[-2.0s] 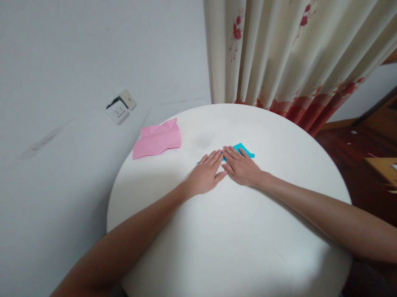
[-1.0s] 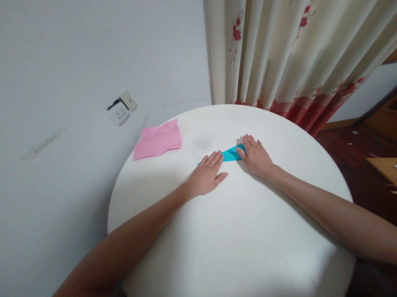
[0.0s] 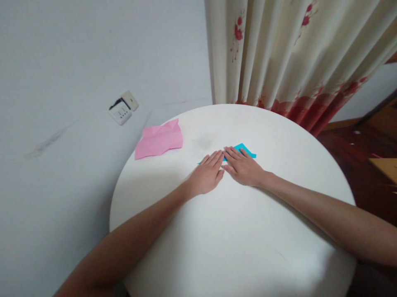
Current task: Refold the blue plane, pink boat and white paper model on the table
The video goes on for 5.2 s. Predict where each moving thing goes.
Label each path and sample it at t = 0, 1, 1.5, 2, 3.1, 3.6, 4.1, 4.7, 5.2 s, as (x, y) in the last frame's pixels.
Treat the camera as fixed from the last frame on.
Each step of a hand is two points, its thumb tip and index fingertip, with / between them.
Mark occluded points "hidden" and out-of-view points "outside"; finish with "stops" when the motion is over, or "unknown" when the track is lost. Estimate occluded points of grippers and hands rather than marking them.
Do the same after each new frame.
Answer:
left hand: (223, 171)/(225, 156) (226, 169)/(224, 154) (227, 172)/(227, 157) (227, 172)/(227, 157) (227, 173)/(225, 155) (227, 172)/(225, 155) (227, 172)/(224, 155) (213, 172)/(199, 157) (217, 163)/(219, 161)
right hand: (224, 167)/(223, 152) (225, 165)/(225, 151) (227, 165)/(229, 149) (236, 152)/(247, 140) (226, 165)/(227, 150) (232, 155)/(235, 141) (225, 166)/(223, 152) stops

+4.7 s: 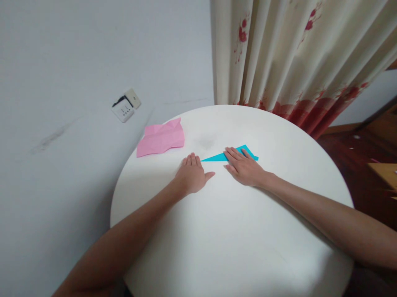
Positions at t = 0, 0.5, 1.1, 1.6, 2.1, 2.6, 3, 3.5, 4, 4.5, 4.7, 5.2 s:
left hand: (214, 172)/(200, 156) (218, 163)/(219, 160) (215, 157)/(221, 157) (219, 166)/(223, 154) (226, 171)/(223, 155) (224, 169)/(224, 154) (221, 169)/(223, 154) (218, 172)/(210, 157) (212, 163)/(214, 150) (224, 171)/(222, 156) stops
right hand: (226, 167)/(224, 152) (226, 166)/(224, 154) (219, 173)/(220, 153) (222, 168)/(221, 153) (233, 158)/(240, 144) (225, 163)/(224, 147) (222, 169)/(222, 151) (222, 170)/(222, 152) (222, 170)/(222, 153) (227, 167)/(230, 150) (236, 163)/(245, 147) (246, 145)/(252, 132)

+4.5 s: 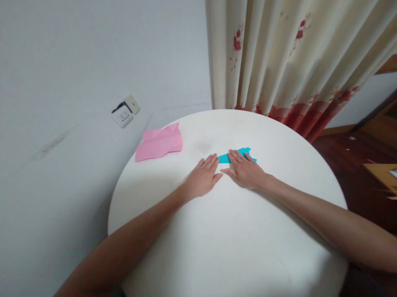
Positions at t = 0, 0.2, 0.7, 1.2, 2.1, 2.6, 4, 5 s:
blue paper plane: (231, 157) (232, 157) (233, 158) (235, 158) (234, 161) (231, 166) (230, 153) (227, 139)
left hand: (221, 175)/(220, 160) (221, 175)/(219, 160) (221, 175)/(220, 160) (222, 175)/(223, 160) (218, 169)/(223, 164) (220, 169)/(222, 168) (207, 151)/(206, 150) (208, 154)/(209, 158)
right hand: (224, 170)/(227, 154) (233, 167)/(242, 151) (243, 149)/(249, 136) (227, 167)/(223, 155) (229, 166)/(224, 163) (229, 169)/(226, 168) (238, 153)/(238, 156) (254, 133)/(252, 139)

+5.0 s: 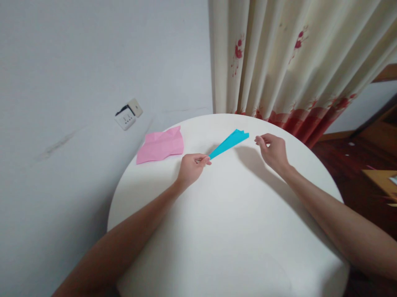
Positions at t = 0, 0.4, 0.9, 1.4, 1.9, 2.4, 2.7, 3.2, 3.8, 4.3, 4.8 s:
blue paper plane: (228, 143) (241, 148) (236, 155) (233, 150) (241, 147) (243, 148) (235, 154) (227, 162) stops
left hand: (210, 157)/(211, 161) (228, 165)/(230, 171) (229, 170)/(229, 176) (226, 167)/(227, 173) (228, 167)/(228, 175) (227, 167)/(224, 166) (233, 175)/(228, 170) (227, 175)/(225, 162) (225, 174)/(228, 166) (224, 167)/(224, 165) (222, 166)/(224, 163)
right hand: (255, 136)/(253, 143) (224, 163)/(222, 173) (238, 147)/(237, 154) (262, 132)/(251, 140) (231, 153)/(236, 164) (236, 155)/(241, 163) (225, 163)/(233, 173) (233, 165)/(238, 172) (237, 166)/(238, 171) (233, 173)/(233, 176) (234, 173)/(234, 176)

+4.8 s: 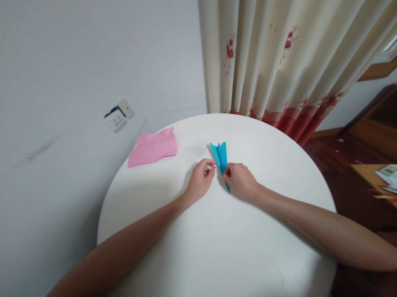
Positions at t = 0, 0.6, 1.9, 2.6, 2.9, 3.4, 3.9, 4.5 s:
blue paper plane: (222, 162) (246, 128) (259, 126) stops
pink paper sheet: (153, 148) (153, 148) (153, 148) (153, 148) (153, 148) (151, 149) (158, 148) (221, 173)
left hand: (215, 168)/(216, 165) (215, 167)/(216, 163) (216, 168)/(217, 164) (213, 174)/(217, 170) (215, 177)/(218, 172) (166, 158)/(168, 150) (169, 150)/(171, 152) (224, 183)/(224, 169)
right hand: (227, 174)/(227, 177) (254, 139)/(251, 141) (277, 117)/(273, 123) (223, 162)/(228, 172) (223, 163)/(229, 173) (223, 163)/(230, 174) (225, 161)/(230, 171) (238, 147)/(234, 150)

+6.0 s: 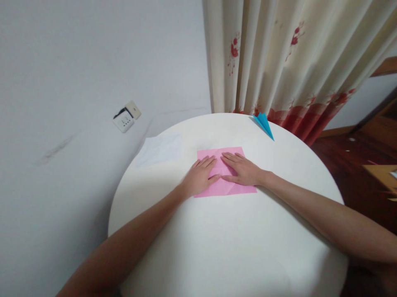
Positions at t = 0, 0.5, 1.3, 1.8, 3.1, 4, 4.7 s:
pink paper sheet: (223, 172) (220, 172) (220, 163) (224, 170) (219, 171) stops
left hand: (219, 175)/(218, 160) (215, 172)/(216, 167) (198, 152)/(196, 146) (217, 174)/(219, 161) stops
right hand: (223, 179)/(220, 157) (225, 174)/(221, 161) (236, 149)/(236, 149) (236, 156)/(232, 148) (221, 173)/(219, 159) (223, 172)/(221, 159) (225, 171)/(222, 158)

